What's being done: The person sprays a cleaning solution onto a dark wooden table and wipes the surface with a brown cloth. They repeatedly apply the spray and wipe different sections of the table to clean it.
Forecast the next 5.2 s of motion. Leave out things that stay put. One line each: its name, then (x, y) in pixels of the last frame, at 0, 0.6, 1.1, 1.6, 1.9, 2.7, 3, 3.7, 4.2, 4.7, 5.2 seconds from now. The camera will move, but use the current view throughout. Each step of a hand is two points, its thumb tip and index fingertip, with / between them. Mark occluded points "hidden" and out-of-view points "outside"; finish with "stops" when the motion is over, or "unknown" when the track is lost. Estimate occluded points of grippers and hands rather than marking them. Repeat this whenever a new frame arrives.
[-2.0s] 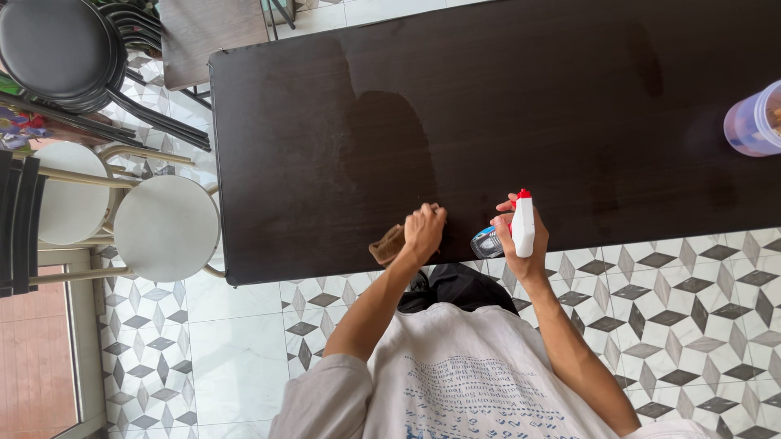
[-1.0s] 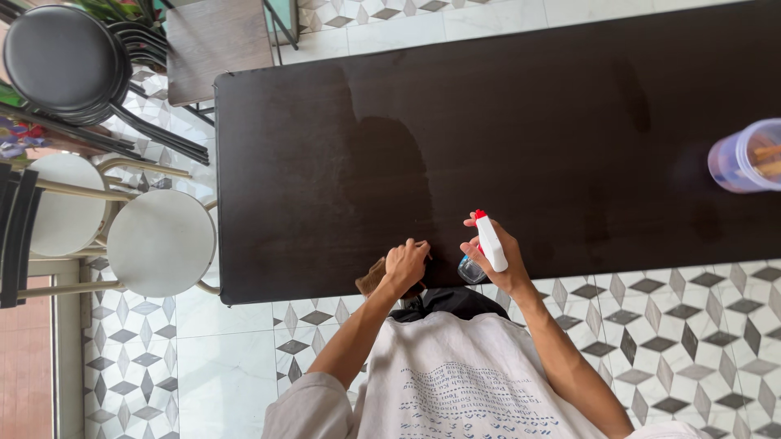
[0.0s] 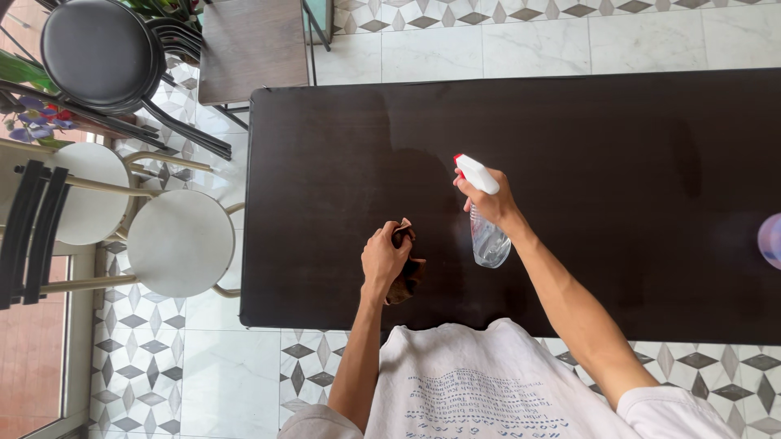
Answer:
brown cloth: (405, 265) (397, 254) (396, 255) (395, 256) (397, 257) (388, 198) (385, 183) (384, 190) (398, 188) (376, 176) (394, 183)
clear spray bottle with white and red head: (484, 215) (465, 194) (465, 185) (469, 179) (474, 183) (517, 221) (521, 221) (524, 220) (522, 219) (507, 203) (510, 206)
left hand: (407, 236)/(398, 228) (401, 221)/(393, 216) (399, 224)/(392, 220) (399, 226)/(391, 224) (401, 226)/(396, 217) (404, 167)/(396, 159) (401, 153)/(396, 147) (411, 170)/(411, 159) (438, 169)/(439, 155) (400, 146)/(398, 134) (433, 166)/(432, 149)
right hand: (461, 180)/(456, 174) (443, 156)/(440, 161) (444, 149)/(443, 151) (452, 142)/(449, 141) (460, 145)/(456, 145) (509, 199)/(509, 186) (516, 201)/(515, 187) (520, 201)/(517, 186) (518, 202)/(518, 186) (498, 196)/(504, 182) (499, 199)/(504, 188)

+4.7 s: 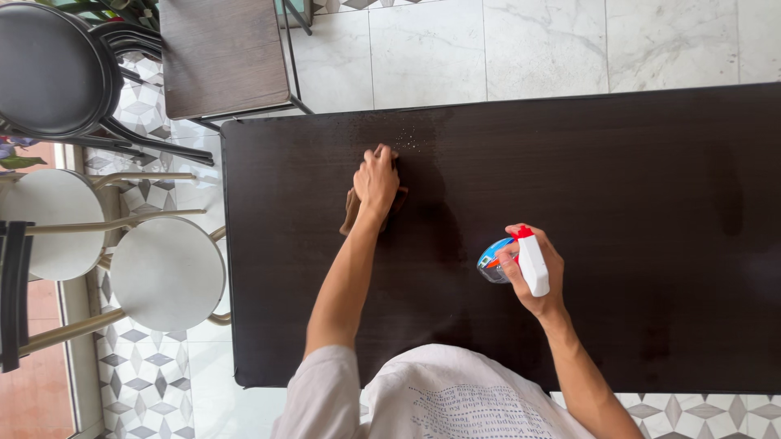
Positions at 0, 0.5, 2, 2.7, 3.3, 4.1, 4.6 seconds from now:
brown cloth: (366, 201) (386, 209) (362, 171) (368, 163) (361, 175) (361, 164) (362, 177)
clear spray bottle with white and red head: (512, 261) (515, 262) (515, 273) (516, 277) (516, 280) (516, 281) (513, 288)
left hand: (391, 167)/(389, 153) (429, 189)/(427, 171) (394, 133)/(393, 119) (405, 129)/(405, 113) (396, 148)/(394, 134) (374, 125)/(375, 117) (390, 138)/(388, 123)
right hand: (502, 253)/(509, 235) (503, 254)/(509, 240) (504, 261)/(508, 252) (505, 265)/(507, 256) (506, 268)/(509, 259) (506, 271)/(506, 263) (503, 276)/(504, 271)

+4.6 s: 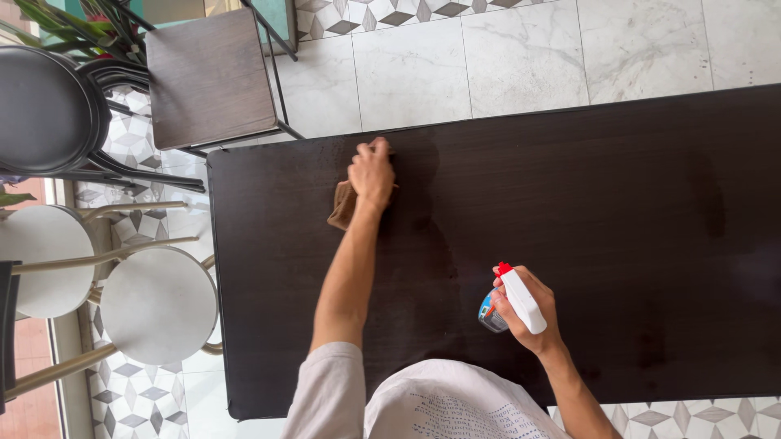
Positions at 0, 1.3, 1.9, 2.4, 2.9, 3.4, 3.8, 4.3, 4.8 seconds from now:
brown cloth: (353, 198) (358, 238) (361, 265) (376, 258) (359, 266) (376, 300) (367, 293) (365, 336) (394, 328)
clear spray bottle with white and red head: (506, 305) (509, 310) (513, 317) (515, 326) (520, 336) (519, 342) (520, 362) (519, 375) (523, 343)
left hand: (379, 159)/(376, 144) (389, 206)/(388, 193) (399, 240)/(401, 224) (419, 239)/(423, 225) (394, 236)/(388, 220) (424, 288)/(425, 272) (407, 266)/(402, 252) (407, 316)/(405, 299) (390, 306)/(384, 293)
right hand: (496, 294)/(497, 288) (497, 297)/(498, 287) (501, 303)/(503, 288) (506, 310)/(509, 291) (510, 319)/(511, 302) (507, 327)/(510, 316) (507, 346)/(512, 330) (505, 362)/(506, 345) (503, 318)/(505, 295)

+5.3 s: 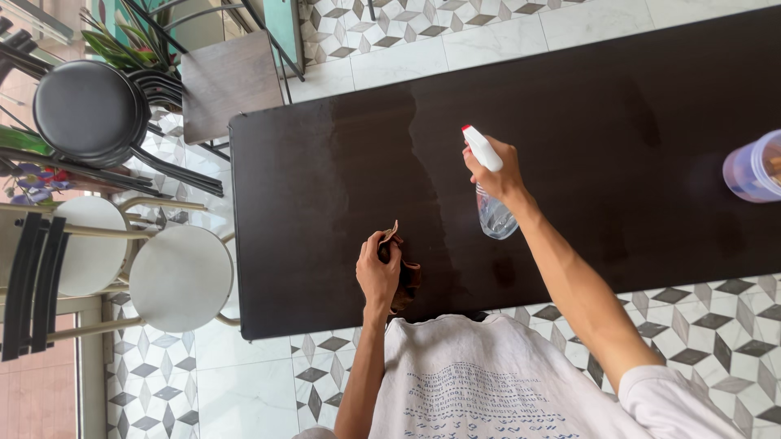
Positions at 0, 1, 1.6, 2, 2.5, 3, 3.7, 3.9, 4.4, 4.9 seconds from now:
brown cloth: (400, 271) (389, 245) (392, 249) (408, 249) (420, 243) (396, 178) (387, 133) (387, 132) (374, 152) (380, 142)
clear spray bottle with white and red head: (491, 187) (482, 148) (484, 153) (491, 159) (498, 170) (506, 165) (538, 186) (543, 187) (537, 178) (541, 183)
left hand: (392, 243)/(385, 233) (382, 217)/(374, 212) (385, 220)/(377, 215) (401, 220)/(393, 216) (409, 213)/(401, 204) (391, 146)/(383, 140) (421, 115)/(430, 104) (421, 111)/(427, 98) (410, 133)/(414, 122) (411, 114)/(411, 105)
right hand: (468, 153)/(464, 147) (460, 109)/(459, 114) (462, 115)/(460, 118) (465, 125)/(459, 126) (468, 142)/(460, 140) (476, 143)/(474, 135) (524, 174)/(518, 161) (528, 175)/(521, 161) (519, 169)/(513, 157) (523, 176)/(523, 161)

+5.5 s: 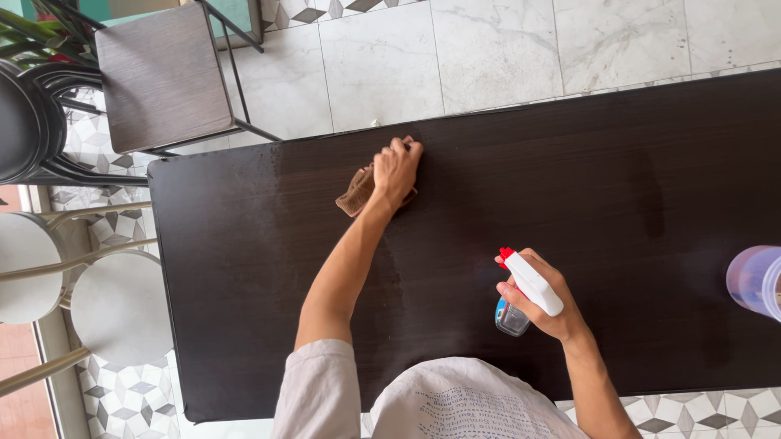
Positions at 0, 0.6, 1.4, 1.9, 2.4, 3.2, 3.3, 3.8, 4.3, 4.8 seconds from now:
brown cloth: (365, 187) (362, 218) (376, 219) (363, 229) (364, 218) (376, 213) (373, 220) (384, 185) (379, 195) (364, 179)
left hand: (407, 157)/(409, 146) (407, 195)/(411, 186) (422, 186)/(420, 189) (396, 190)/(394, 191) (396, 177)/(393, 181) (406, 170)/(401, 178) (405, 177)/(400, 182) (424, 152)/(421, 146) (429, 163)/(426, 162) (395, 136)/(392, 138)

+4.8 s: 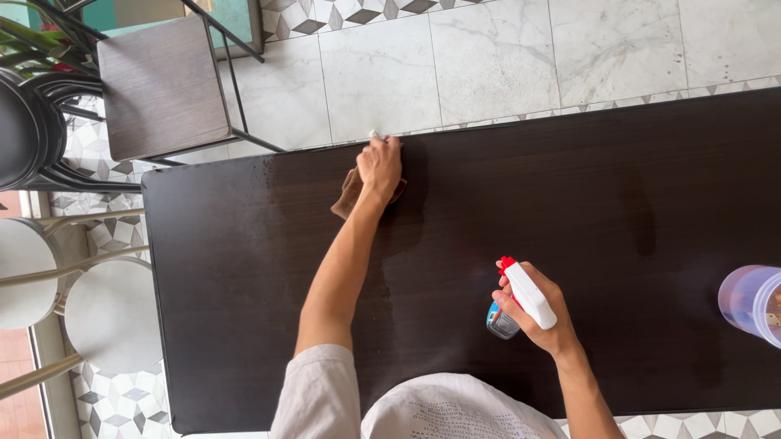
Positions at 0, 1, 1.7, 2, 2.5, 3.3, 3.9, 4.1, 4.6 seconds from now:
brown cloth: (359, 189) (333, 197) (332, 195) (333, 224) (359, 259) (358, 283) (363, 342) (364, 349) (366, 357)
clear spray bottle with white and red head: (514, 305) (510, 305) (511, 312) (510, 324) (519, 342) (487, 328) (463, 317) (462, 319) (470, 337)
left hand: (390, 147)/(387, 149) (350, 161)/(347, 154) (352, 154)/(347, 150) (359, 196)/(354, 183) (379, 229)/(371, 214) (350, 248)/(342, 239) (349, 306)/(342, 300) (349, 314)/(342, 306) (350, 322)/(342, 314)
right hand: (495, 295)/(499, 279) (491, 297)/(494, 278) (493, 302)/(497, 284) (492, 312)/(495, 292) (498, 329)/(501, 309) (455, 303)/(454, 288) (431, 287)/(428, 280) (431, 288)/(428, 283) (435, 309)/(434, 301)

